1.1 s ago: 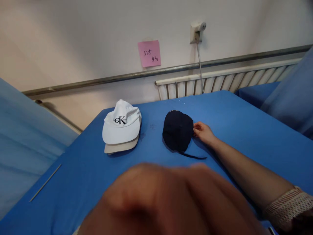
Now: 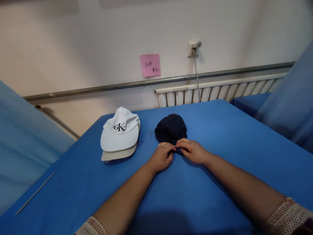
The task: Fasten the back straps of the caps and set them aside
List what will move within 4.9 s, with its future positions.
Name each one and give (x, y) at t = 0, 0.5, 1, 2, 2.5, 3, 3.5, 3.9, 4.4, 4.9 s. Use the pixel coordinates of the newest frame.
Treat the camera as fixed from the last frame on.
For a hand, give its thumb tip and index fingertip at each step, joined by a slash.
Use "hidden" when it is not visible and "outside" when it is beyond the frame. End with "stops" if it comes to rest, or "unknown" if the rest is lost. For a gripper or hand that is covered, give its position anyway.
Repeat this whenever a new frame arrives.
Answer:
left hand: (171, 155)/(178, 152) (170, 153)/(173, 150) (175, 158)/(181, 151) (173, 149)/(174, 151) (173, 147)/(173, 148) (172, 145)/(171, 146) (172, 146)/(173, 148) (173, 146)/(174, 144) (175, 149)/(175, 149) (176, 150)/(176, 151)
right hand: (183, 150)/(175, 149) (181, 149)/(176, 143) (180, 150)/(178, 146) (179, 152)/(177, 148) (179, 152)/(177, 146) (180, 149)/(179, 145) (178, 152)/(176, 150) (181, 148)/(179, 145) (181, 149)/(180, 146) (179, 151)/(178, 150)

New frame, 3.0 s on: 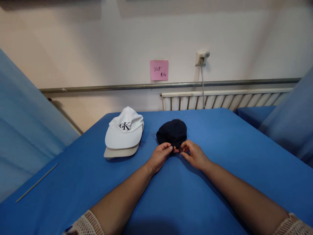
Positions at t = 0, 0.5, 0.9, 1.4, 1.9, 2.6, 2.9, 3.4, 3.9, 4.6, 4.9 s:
left hand: (175, 148)/(174, 148) (175, 148)/(176, 151) (176, 149)/(176, 147) (178, 152)/(178, 152) (178, 153)/(179, 154) (176, 154)/(177, 150) (177, 154)/(177, 150) (174, 153)/(176, 146) (176, 153)/(178, 149) (177, 153)/(176, 151) (176, 152)/(176, 152)
right hand: (183, 153)/(181, 149) (180, 155)/(178, 153) (184, 151)/(182, 148) (184, 153)/(182, 150) (182, 155)/(181, 153) (181, 155)/(179, 152) (181, 155)/(179, 152) (182, 152)/(182, 149) (181, 153)/(180, 152) (180, 153)/(179, 146) (185, 143)/(185, 144)

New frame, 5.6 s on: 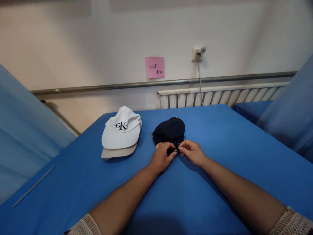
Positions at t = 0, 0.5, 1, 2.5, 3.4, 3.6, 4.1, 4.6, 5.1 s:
left hand: (176, 153)/(176, 150) (176, 153)/(176, 151) (175, 152)/(176, 148) (173, 149)/(170, 146) (174, 152)/(174, 148) (176, 153)/(175, 149) (175, 150)/(175, 147) (175, 150)/(175, 149) (175, 150)/(173, 149)

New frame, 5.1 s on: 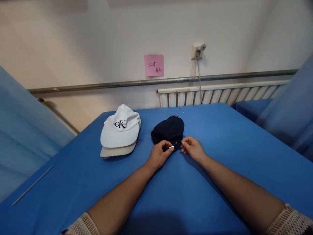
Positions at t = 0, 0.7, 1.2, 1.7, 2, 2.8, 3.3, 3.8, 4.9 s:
left hand: (174, 148)/(173, 148) (173, 147)/(171, 145) (173, 146)/(171, 145) (173, 146)/(169, 143) (174, 145)/(169, 145) (174, 146)/(169, 146) (171, 144)/(169, 143) (170, 144)/(168, 143) (173, 150)/(174, 142)
right hand: (180, 141)/(182, 143) (176, 150)/(176, 150) (175, 149)/(176, 147) (173, 147)/(175, 149) (173, 147)/(176, 148) (175, 146)/(177, 150) (180, 142)/(179, 143) (181, 141)/(184, 139) (178, 143)/(178, 146)

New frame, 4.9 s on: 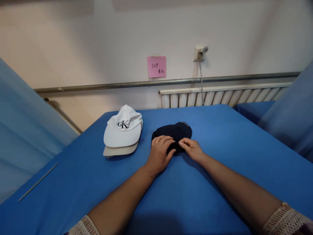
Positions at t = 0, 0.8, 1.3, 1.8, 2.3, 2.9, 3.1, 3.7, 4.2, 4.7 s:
left hand: (175, 150)/(176, 143) (174, 148)/(176, 146) (175, 150)/(176, 148) (170, 150)/(174, 148) (169, 149)/(172, 149) (173, 149)/(174, 146) (172, 148)/(173, 146) (173, 151)/(172, 147) (173, 147)/(169, 148) (174, 151)/(173, 150)
right hand: (180, 143)/(179, 147) (176, 152)/(177, 146) (178, 148)/(178, 149) (177, 152)/(176, 151) (179, 152)/(175, 149) (182, 150)/(178, 148) stops

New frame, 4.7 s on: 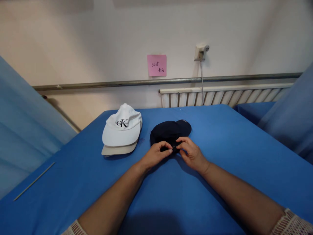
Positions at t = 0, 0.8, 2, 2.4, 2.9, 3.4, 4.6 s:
left hand: (173, 151)/(172, 150) (169, 151)/(166, 154) (173, 148)/(170, 152) (175, 156)/(175, 147) (173, 153)/(174, 148) (173, 156)/(174, 151) (172, 154)/(171, 150)

